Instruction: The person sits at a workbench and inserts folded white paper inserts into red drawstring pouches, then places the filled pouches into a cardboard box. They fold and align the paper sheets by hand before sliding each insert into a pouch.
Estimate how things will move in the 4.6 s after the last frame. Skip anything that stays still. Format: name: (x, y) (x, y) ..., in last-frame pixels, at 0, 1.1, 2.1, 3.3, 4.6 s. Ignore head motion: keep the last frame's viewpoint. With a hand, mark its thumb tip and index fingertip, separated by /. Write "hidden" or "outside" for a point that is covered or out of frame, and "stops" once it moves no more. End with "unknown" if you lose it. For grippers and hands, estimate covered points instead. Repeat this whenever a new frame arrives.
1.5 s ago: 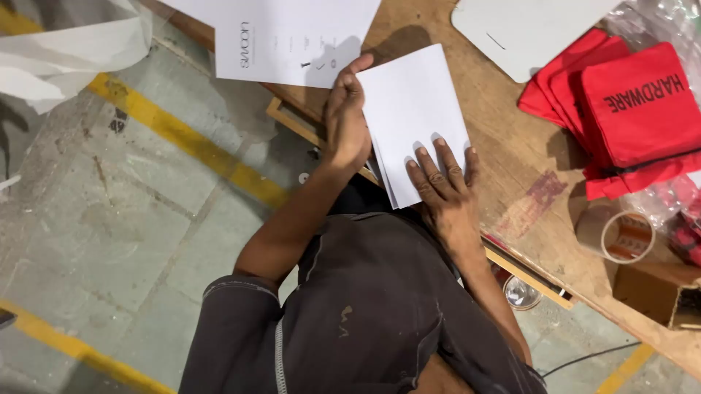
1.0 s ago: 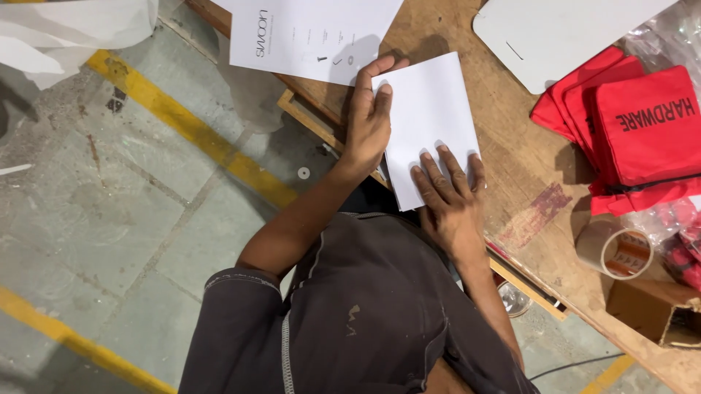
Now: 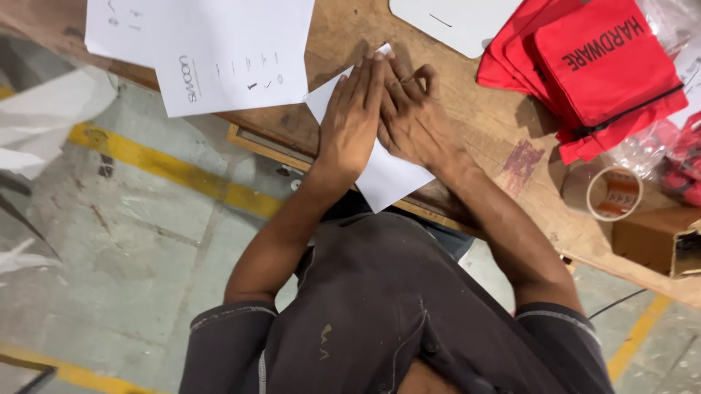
folded white paper insert: (375, 129) (400, 117) (399, 73) (394, 76) (390, 67)
left hand: (370, 103)/(377, 56) (366, 108)/(397, 67) (390, 138)/(383, 135) (386, 140)/(388, 130) (398, 131)/(390, 123)
right hand: (374, 112)/(380, 69) (410, 94)/(423, 102) (409, 114)/(401, 82) (421, 125)/(412, 91) (412, 122)/(399, 90)

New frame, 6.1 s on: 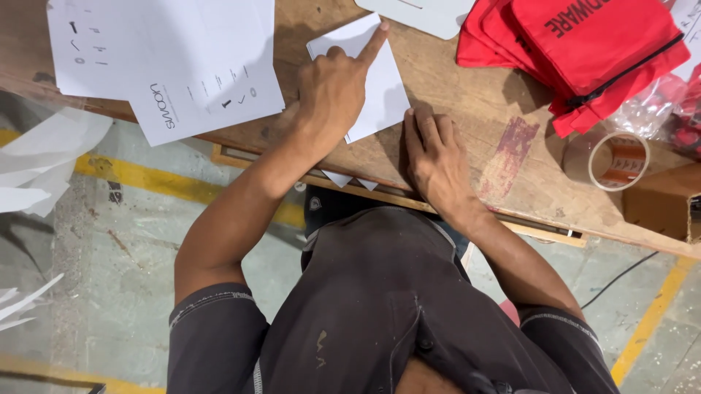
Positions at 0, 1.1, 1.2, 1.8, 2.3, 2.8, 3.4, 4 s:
folded white paper insert: (359, 77) (347, 56) (349, 62) (363, 86) (395, 82) (402, 88) stops
red HARDWARE pouch: hidden hidden hidden outside outside (357, 52) (357, 68) (343, 67)
left hand: (348, 74)/(378, 25) (350, 42)/(347, 5) (341, 8)/outside outside outside (335, 102)/(299, 64) (384, 117)/(386, 101) (380, 114)/(372, 106)
right hand: (413, 141)/(414, 108) (370, 80)/(396, 49) (369, 76)/(402, 58) (379, 96)/(399, 66) (425, 91)/(436, 51) (388, 94)/(413, 47) (393, 104)/(402, 57) (385, 105)/(386, 66)

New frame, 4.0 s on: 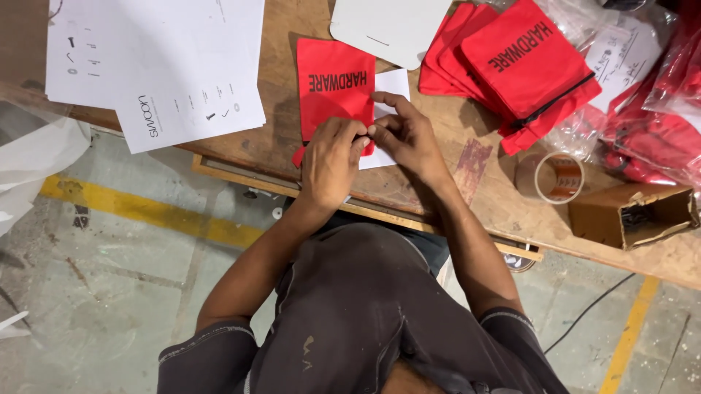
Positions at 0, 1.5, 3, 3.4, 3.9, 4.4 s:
left hand: (368, 139)/(361, 132) (354, 148)/(354, 135) (334, 147)/(335, 137) (344, 148)/(339, 139) (347, 142)/(345, 132) (344, 131)/(343, 128)
right hand: (372, 132)/(373, 99) (375, 132)/(380, 111) (386, 119)/(394, 122) (350, 160)/(355, 143) (353, 158)/(354, 148) (362, 166)/(359, 155)

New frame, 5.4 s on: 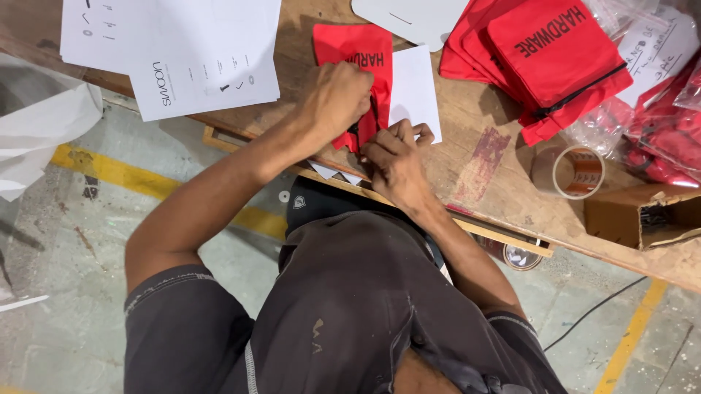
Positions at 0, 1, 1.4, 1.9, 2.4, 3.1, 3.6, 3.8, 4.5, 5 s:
folded white paper insert: (412, 95) (462, 97) (459, 78) (458, 65) (450, 62) (429, 69) (431, 97) (421, 103) (416, 110) (409, 114)
red HARDWARE pouch: (353, 82) (329, 80) (347, 80) (352, 87) (345, 92) (334, 87) (341, 91) (338, 98) (340, 84) (343, 57)
left hand: (354, 93)/(352, 102) (352, 94)/(352, 71) (378, 85)/(379, 72) (383, 97)/(397, 74) (381, 98)/(375, 55) (375, 74)/(363, 47) (380, 101)/(394, 79) (380, 81)/(375, 57) (381, 61)/(381, 54) (368, 104)/(368, 89)
right hand: (370, 163)/(361, 155) (473, 83)/(513, 60) (457, 80)/(463, 70) (437, 77)/(480, 47) (430, 80)/(482, 50) (400, 112)/(452, 79) (455, 87)/(492, 61) (429, 101)/(441, 75) (423, 119)/(420, 104) (407, 106)/(423, 90)

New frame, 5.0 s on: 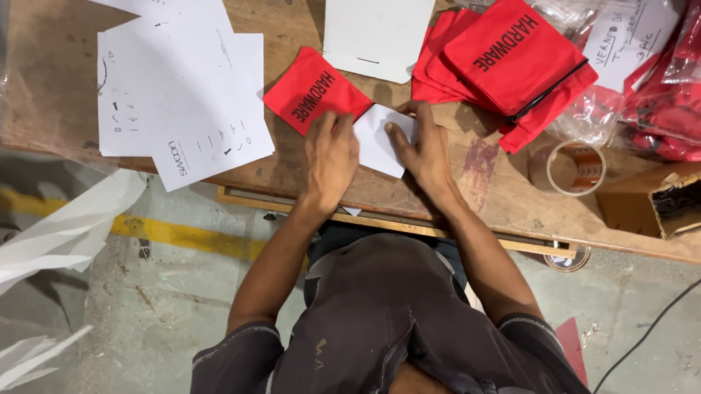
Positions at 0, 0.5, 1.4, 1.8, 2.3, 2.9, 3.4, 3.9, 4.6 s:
folded white paper insert: (381, 140) (391, 129) (386, 131) (381, 139) (399, 144) hidden hidden hidden hidden
red HARDWARE pouch: (318, 96) (335, 93) (335, 89) (332, 99) (368, 108) (421, 87) (528, 49) stops
white SWOON parts sheet: (197, 94) (197, 94) (197, 94) (197, 94) (197, 94) (197, 94) (197, 94) (197, 94) (217, 109)
left hand: (351, 132)/(348, 119) (362, 143)/(357, 139) (363, 130)/(362, 117) (371, 120)/(366, 105) (390, 142)/(399, 123) (424, 136)/(434, 118) (360, 156)/(366, 145) (285, 162)/(245, 147) (202, 192)/(174, 187)
right hand: (388, 127)/(401, 110) (405, 115)/(420, 107) (399, 146)/(398, 150) (395, 151)/(392, 155) (405, 136)/(402, 129) (464, 127)/(469, 116) (589, 46)/(627, 36) (313, 123)/(309, 100) (282, 178)/(257, 134)

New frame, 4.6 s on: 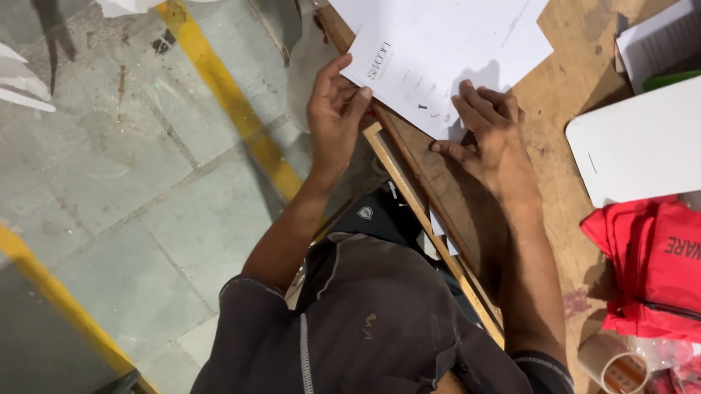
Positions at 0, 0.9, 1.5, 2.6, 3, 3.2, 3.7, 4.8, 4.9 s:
white SWOON parts sheet: (444, 44) (443, 43) (448, 42) (449, 37) (454, 28) (449, 28) (451, 71) (438, 91) (432, 90)
left hand: (370, 89)/(351, 57) (394, 94)/(352, 44) (402, 97)/(401, 91) (406, 93)/(397, 101) (412, 90)/(401, 79) (411, 91)/(370, 50) (403, 92)/(378, 59) (376, 100)/(369, 73) (375, 97)/(367, 75)
right hand: (434, 151)/(457, 100) (428, 135)/(440, 110) (426, 135)/(440, 104) (435, 118)/(433, 97) (427, 93)/(427, 84) (448, 88)/(442, 93) (414, 123)/(408, 117) outside outside

